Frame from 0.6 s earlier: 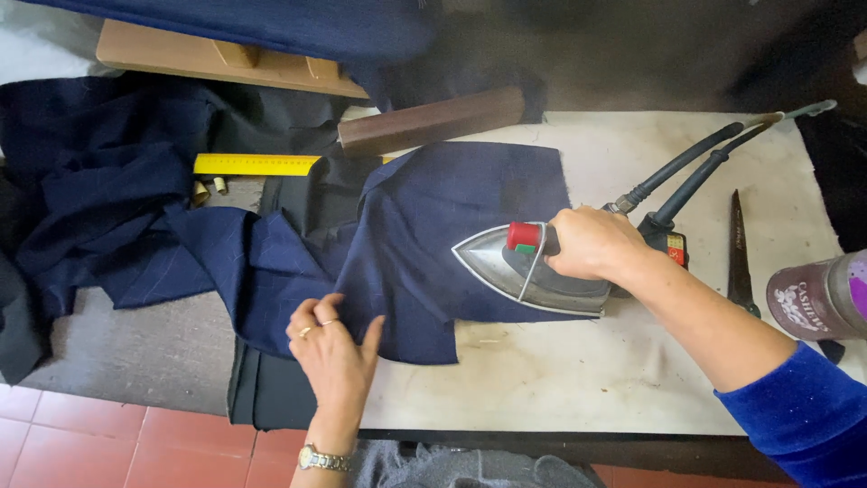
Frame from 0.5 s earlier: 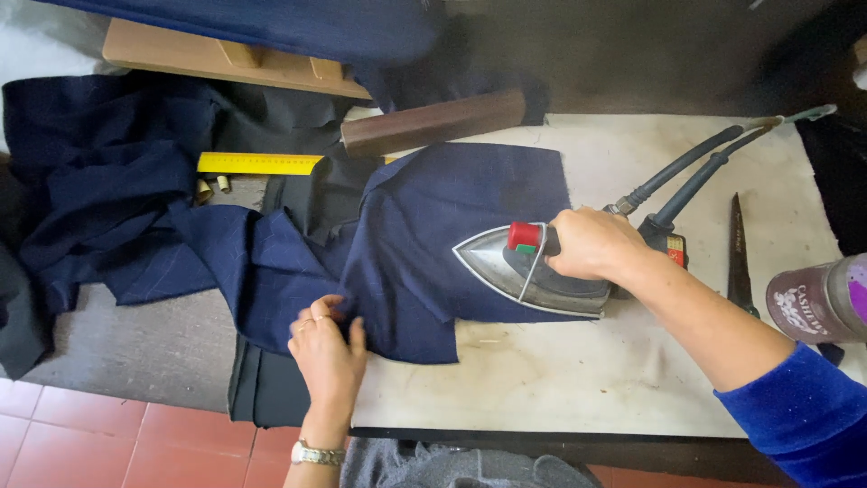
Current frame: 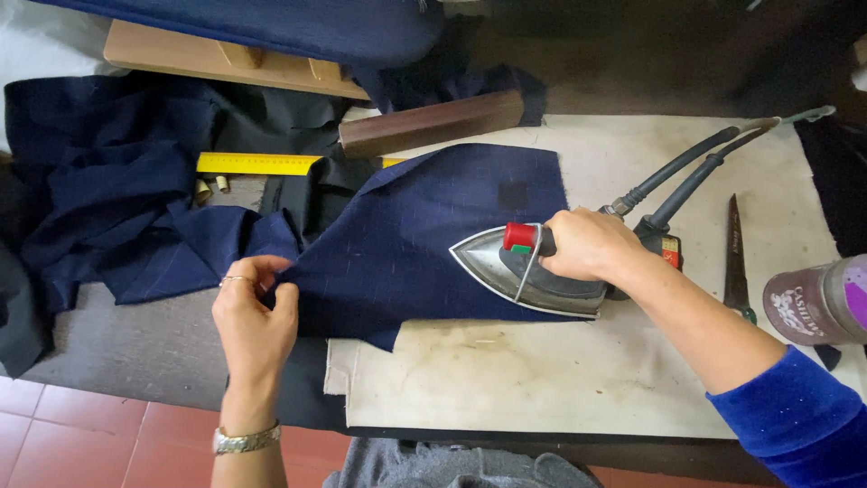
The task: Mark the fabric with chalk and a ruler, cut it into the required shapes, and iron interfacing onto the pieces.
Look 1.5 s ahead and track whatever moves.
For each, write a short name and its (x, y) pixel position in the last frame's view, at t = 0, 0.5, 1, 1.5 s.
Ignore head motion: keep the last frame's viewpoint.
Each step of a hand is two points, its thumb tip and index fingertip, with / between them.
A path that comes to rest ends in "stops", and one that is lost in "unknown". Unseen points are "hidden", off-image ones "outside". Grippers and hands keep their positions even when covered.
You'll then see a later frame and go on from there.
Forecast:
left hand: (281, 289)/(287, 271) (408, 347)/(417, 341) (386, 357)/(380, 341) (393, 377)/(390, 367)

